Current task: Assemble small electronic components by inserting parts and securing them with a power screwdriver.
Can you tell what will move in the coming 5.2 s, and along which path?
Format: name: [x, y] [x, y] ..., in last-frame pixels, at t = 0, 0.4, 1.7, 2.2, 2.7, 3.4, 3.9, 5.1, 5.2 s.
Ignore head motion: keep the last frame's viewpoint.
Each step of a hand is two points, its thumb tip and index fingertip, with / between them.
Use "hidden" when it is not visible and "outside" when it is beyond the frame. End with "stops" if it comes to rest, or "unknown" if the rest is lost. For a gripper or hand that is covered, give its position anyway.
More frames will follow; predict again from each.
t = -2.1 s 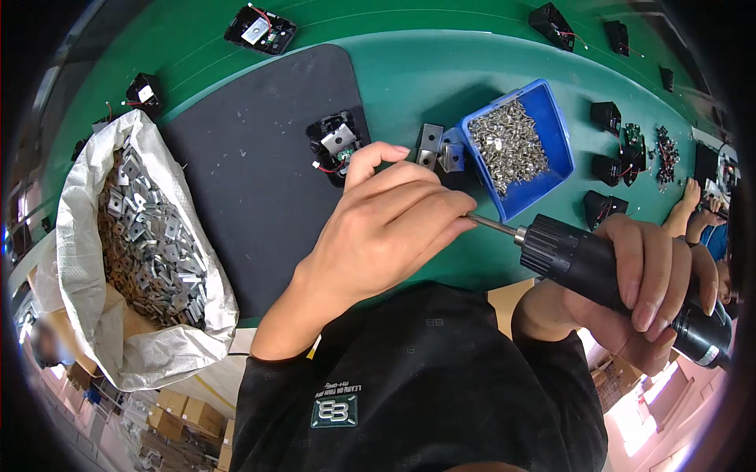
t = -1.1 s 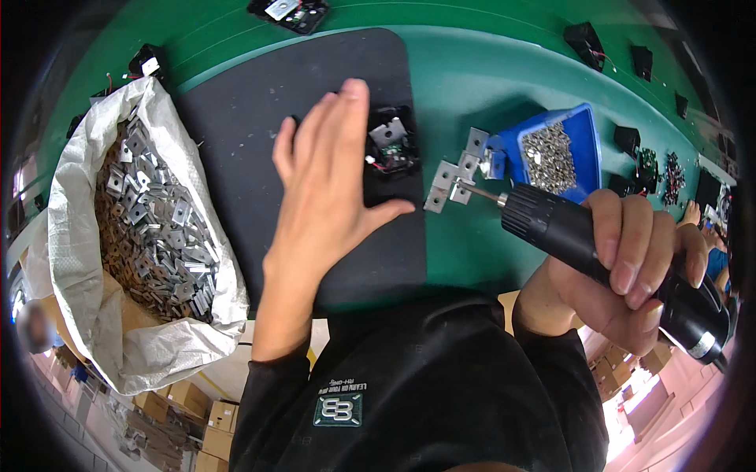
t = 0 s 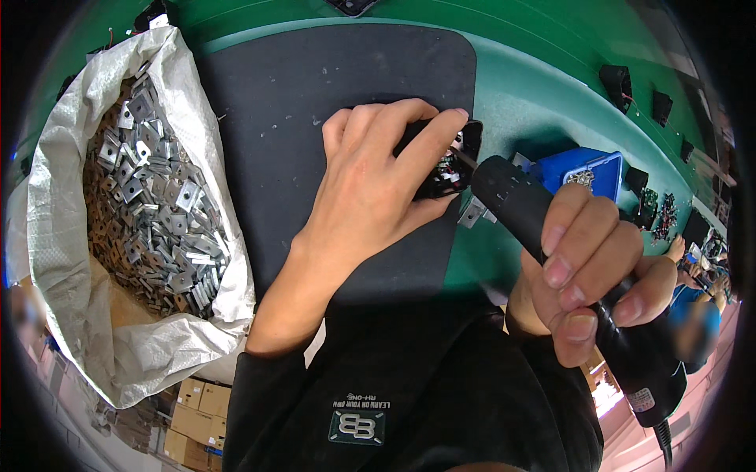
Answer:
black power screwdriver: [573, 269] [626, 316] [648, 281] [650, 288] [656, 295] [653, 278] [651, 282] [648, 297] [646, 303]
black plastic housing with circuit board: [446, 159] [440, 141] outside stops
black plastic housing with circuit board: [615, 86] [615, 86] [615, 86] [615, 86] [615, 86] [593, 67] [584, 43] [535, 25] [541, 24]
small metal plate with hole: hidden hidden [476, 175] [464, 168] [577, 71] [559, 53] [550, 16] [522, 15] [528, 13]
left hand: [424, 193]/[458, 121] [436, 176]/[453, 96] [496, 191]/[501, 166] [485, 184]/[490, 166] [601, 87]/[595, 72] [586, 69]/[577, 58] [581, 31]/[577, 17] [554, 31]/outside [563, 29]/outside
right hand: [563, 347]/[625, 325] [632, 392]/[676, 376] [664, 321]/[687, 303] [656, 326]/[683, 310] [650, 325]/[677, 303] [648, 318]/[675, 298] [644, 318]/[672, 301] [654, 338]/[678, 311] [654, 345]/[677, 316]

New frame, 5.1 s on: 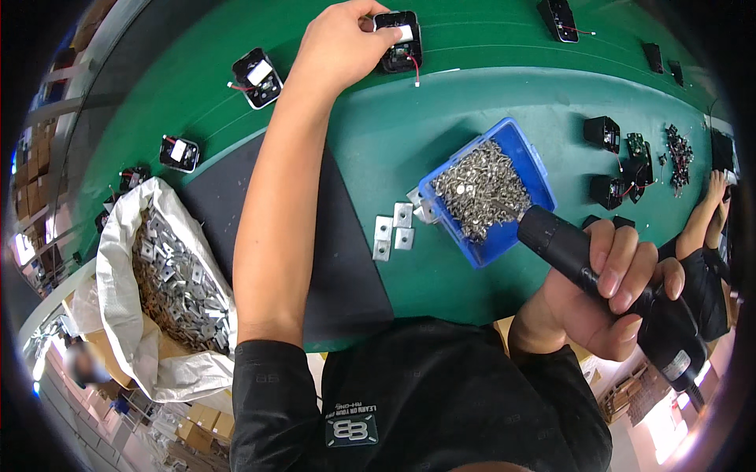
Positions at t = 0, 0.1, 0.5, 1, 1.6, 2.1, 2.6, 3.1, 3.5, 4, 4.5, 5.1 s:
black power screwdriver: [608, 283] [607, 293] [610, 314] [607, 329] [604, 343] [628, 291] outside outside outside outside outside [608, 259]
black plastic housing with circuit board: [398, 41] [396, 39] [381, 54] [381, 54] [381, 54] [381, 54] [387, 48] [383, 45] [373, 49] [358, 52] [344, 57] [274, 70]
small metal plate with hole: [400, 33] [399, 29] [388, 27] [388, 27] [388, 27] [388, 27] [406, 37] hidden hidden hidden hidden [270, 65]
small silver screw: hidden hidden hidden hidden [492, 247] [487, 196] [332, 58] hidden hidden hidden hidden hidden
left hand: [400, 39]/[381, 18] [399, 33]/[376, 11] [446, 206]/[461, 175] [484, 237]/[496, 218] [490, 261]/[495, 242] [363, 101]/[320, 17] [396, 82]/[368, 22] [396, 73]/[369, 20] [394, 75]/[367, 19] [388, 75]/[365, 21] [386, 70]/[360, 19] [336, 76]/outside
right hand: [626, 345]/[676, 287] [628, 355]/[678, 295] [631, 382]/[679, 339] [631, 400]/[676, 362] [602, 432]/[662, 395] [659, 388]/[711, 337] unknown

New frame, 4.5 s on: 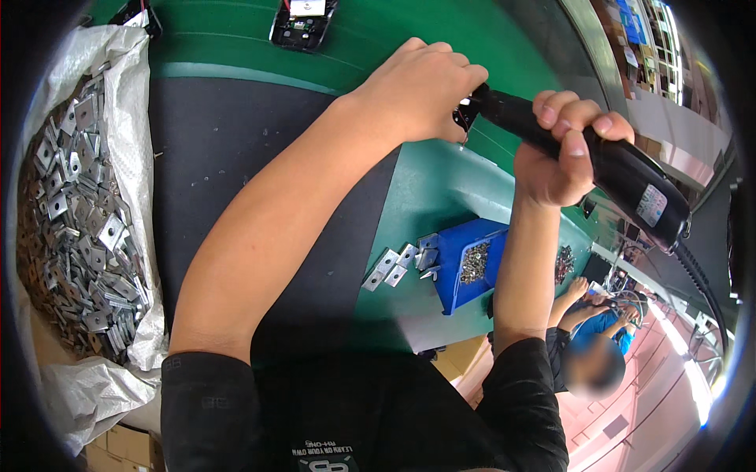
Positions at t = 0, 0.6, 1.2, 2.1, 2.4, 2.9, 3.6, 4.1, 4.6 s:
black power screwdriver: [585, 153] [556, 324] [557, 328] [532, 414] [531, 450] [550, 448] [563, 429] [569, 412] [571, 408]
black plastic housing with circuit board: [469, 109] [530, 130] stops
left hand: [454, 127]/[475, 78] [443, 111]/[502, 43] [483, 242]/[504, 234] [486, 299]/[493, 291] [500, 320]/[510, 313] [507, 333]/[514, 331] [498, 320]/[507, 314] [471, 318]/[486, 314] [462, 319]/[478, 313]
right hand: [575, 139]/[613, 121] [569, 335]/[601, 311] [558, 319]/[585, 305] [537, 411]/[555, 403] [535, 450]/[557, 438] [545, 456]/[571, 438] [554, 441]/[579, 423] [556, 432]/[579, 413] [554, 431]/[580, 414]

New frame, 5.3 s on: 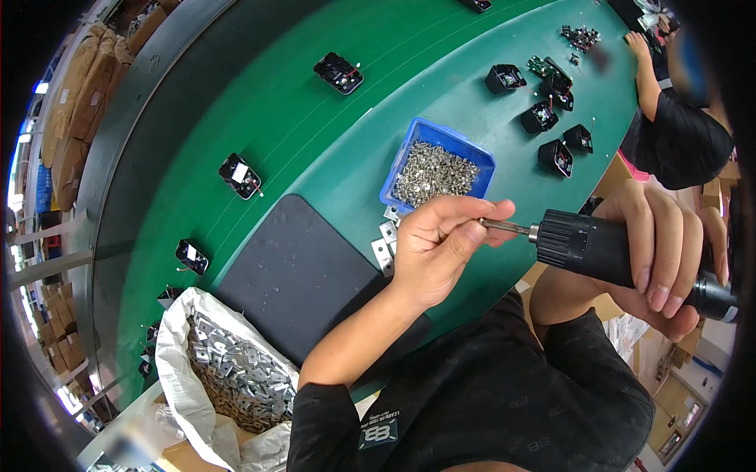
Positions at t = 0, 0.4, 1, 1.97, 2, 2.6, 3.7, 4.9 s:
black power screwdriver: [626, 257] [626, 230] [603, 193] [577, 149] [576, 148] [569, 160] [544, 202] [562, 220]
black plastic housing with circuit board: [338, 73] [338, 73] [338, 73] [338, 73] [338, 73] [322, 104] [416, 210] [429, 220]
small metal plate with hole: hidden hidden [380, 254] [321, 84] [320, 85] [330, 104] [423, 203] hidden
small silver screw: [482, 222] [502, 203] [485, 195] [467, 172] [466, 172] [451, 191] [419, 199] hidden
left hand: [471, 234]/[481, 204] [417, 196]/[400, 151] [380, 265]/[373, 259] [320, 87]/[306, 79] [320, 88]/[302, 76] [363, 126]/[314, 86] [446, 226]/[415, 166] [445, 257]/[435, 186]
right hand: [674, 333]/[712, 279] [681, 295]/[703, 249] [655, 232]/[664, 163] [622, 176]/[624, 115] [620, 176]/[622, 115] [621, 178]/[620, 107] [623, 256]/[640, 170] [622, 291]/[662, 221]

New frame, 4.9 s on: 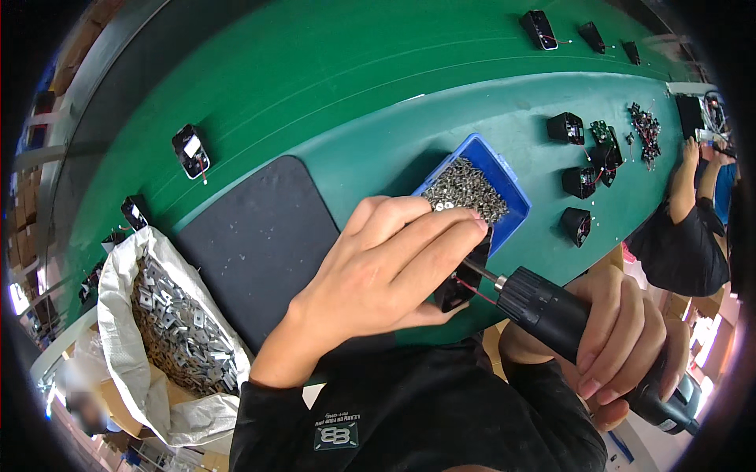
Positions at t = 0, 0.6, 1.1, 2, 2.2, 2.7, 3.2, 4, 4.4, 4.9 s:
black power screwdriver: [591, 340] [609, 251] [590, 219] [618, 282] [619, 289] [613, 287] [610, 286] [614, 289] [617, 300] [626, 294]
black plastic housing with circuit board: [463, 271] [355, 99] [318, 82] [269, 101] stops
small metal plate with hole: hidden [350, 96] [315, 77] [270, 96] stops
small metal plate with hole: [379, 243] [379, 243] [379, 243] [379, 243] [379, 243] [379, 243] [379, 243] [379, 243] [376, 248] [434, 148]
small silver screw: hidden hidden hidden hidden [493, 226] hidden hidden [496, 236] [498, 254] [512, 248]
left hand: [451, 299]/[482, 231] [361, 139]/[352, 60] [330, 110]/[295, 50] [483, 236]/[491, 218] [481, 240]/[490, 220] [474, 239]/[483, 223] [474, 239]/[482, 225] [391, 216]/[382, 174] [373, 258]/[375, 238] [338, 229]/[342, 216]
right hand: [606, 428]/[661, 392] [640, 290]/[673, 218] [612, 234]/[649, 179] [662, 333]/[694, 275] [661, 346]/[697, 286] [656, 341]/[693, 280] [650, 340]/[689, 276] [650, 338]/[687, 274] [641, 340]/[678, 276] [628, 332]/[662, 272]

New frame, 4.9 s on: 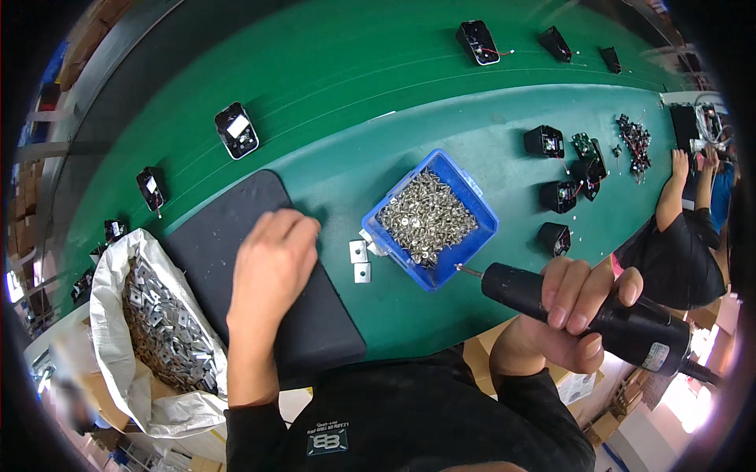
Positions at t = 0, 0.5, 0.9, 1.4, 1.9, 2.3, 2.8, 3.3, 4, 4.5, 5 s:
black power screwdriver: [585, 315] [581, 289] [561, 277] [558, 279] [558, 323] [574, 333] [554, 332] [514, 321] [515, 355] [555, 393] [555, 269]
black plastic housing with circuit board: [478, 42] [478, 42] [478, 42] [461, 38] [431, 57] [378, 209] [379, 259] [376, 257] [384, 276] [327, 239] [286, 106]
small metal plate with hole: [396, 167] [452, 72] [475, 49] [462, 49] [440, 65] [402, 180] [404, 236] [406, 237] [384, 221] [367, 209] [302, 89]
small silver screw: [458, 267] [453, 246] [445, 255] [435, 265] [425, 276] [441, 277] [426, 253] [391, 240] hidden hidden hidden
left hand: [306, 244]/[309, 233] [449, 79]/[439, 67] [472, 49]/[464, 48] [466, 61]/[452, 18] [460, 97]/[431, 40] [410, 231]/[409, 142] [411, 276]/[397, 209] [413, 271]/[401, 209] [416, 283]/[405, 227] [379, 252]/[356, 181] [321, 110]/[287, 68]
right hand: [585, 355]/[628, 291] [571, 335]/[622, 280] [541, 340]/[588, 271] [538, 346]/[586, 281] [544, 379]/[599, 325] [600, 385]/[654, 321] [596, 410]/[657, 349] [559, 394]/[614, 343] [525, 456]/[591, 425] outside/[613, 465] [573, 309]/[626, 255]

